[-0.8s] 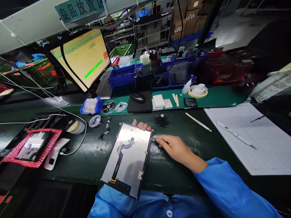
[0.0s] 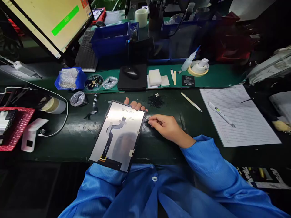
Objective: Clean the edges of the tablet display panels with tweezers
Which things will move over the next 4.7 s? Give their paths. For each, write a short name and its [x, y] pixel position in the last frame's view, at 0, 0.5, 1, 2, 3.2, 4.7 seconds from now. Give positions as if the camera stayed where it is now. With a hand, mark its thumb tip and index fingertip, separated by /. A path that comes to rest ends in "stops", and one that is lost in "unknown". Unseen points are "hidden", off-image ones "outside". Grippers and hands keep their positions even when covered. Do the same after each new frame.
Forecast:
tablet display panel: [118, 136] [118, 135] [118, 134] [107, 138] [99, 147] [99, 144]
metal tweezers: [152, 120] [152, 121] [159, 118] [160, 104] [139, 112] [138, 111]
long pale wooden scraper stick: [191, 102] [191, 102] [191, 102] [191, 102] [169, 108] [164, 114]
left hand: [128, 99]/[131, 110] [127, 98]/[131, 109] [128, 98]/[131, 110] [144, 106]/[154, 114] [142, 113]/[137, 114] [136, 110]/[134, 111]
right hand: [149, 122]/[148, 122] [148, 123]/[147, 122] [151, 120]/[151, 123] [173, 102]/[168, 100] [163, 110]/[163, 108] [154, 115]/[152, 119]

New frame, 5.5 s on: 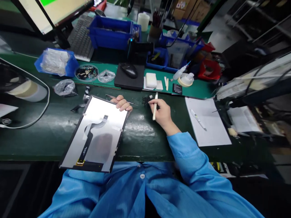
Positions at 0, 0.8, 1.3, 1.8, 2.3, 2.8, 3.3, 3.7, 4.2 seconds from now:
tablet display panel: [95, 134] [105, 139] [112, 139] [110, 138] [120, 138] [122, 139] [122, 139] [126, 139] [121, 134]
metal tweezers: [122, 100] [132, 104] [148, 108] [146, 121] [153, 121] [158, 119] [159, 118] [158, 117] [162, 114]
long pale wooden scraper stick: [155, 106] [175, 107] stops
left hand: [118, 97]/[119, 100] [126, 100]/[130, 100] [135, 105]/[145, 106] [119, 100]/[127, 98] [122, 100]/[131, 106] [125, 100]/[133, 112] [127, 101]/[133, 114] [132, 103]/[138, 115] [135, 100]/[136, 97]
right hand: [150, 106]/[147, 106] [139, 117]/[134, 115] [158, 109]/[153, 107] [138, 123]/[137, 124] [141, 124]/[143, 127] [149, 118]/[145, 122] [150, 117]/[147, 121] [148, 118]/[148, 121] [151, 114]/[152, 120]

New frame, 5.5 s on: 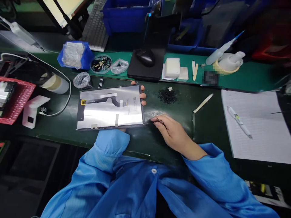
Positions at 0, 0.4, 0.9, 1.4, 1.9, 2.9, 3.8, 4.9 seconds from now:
metal tweezers: [157, 121] [152, 123] [150, 122] [151, 122] [151, 123] [154, 127] stops
left hand: [123, 84]/[136, 80] [118, 85]/[133, 83] [120, 85]/[135, 85] [119, 86]/[133, 85] [123, 86]/[140, 85] [126, 87]/[143, 85] [127, 88]/[140, 88] [127, 88]/[141, 88]
right hand: [157, 123]/[152, 121] [156, 125]/[150, 121] [156, 125]/[150, 122] [156, 125]/[149, 122] [155, 127]/[148, 123] [154, 130]/[149, 128] [154, 129]/[151, 130] [154, 130]/[152, 131]

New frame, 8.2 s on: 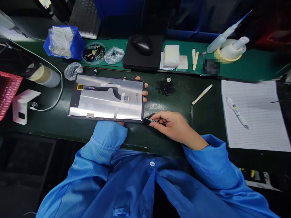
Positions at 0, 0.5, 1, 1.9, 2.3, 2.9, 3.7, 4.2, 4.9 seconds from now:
left hand: [124, 78]/[138, 79] [124, 78]/[138, 79] [124, 79]/[138, 79] [127, 77]/[140, 80] [127, 77]/[140, 80] [126, 78]/[139, 80] [128, 78]/[145, 75] [129, 79]/[143, 78] [128, 77]/[143, 78]

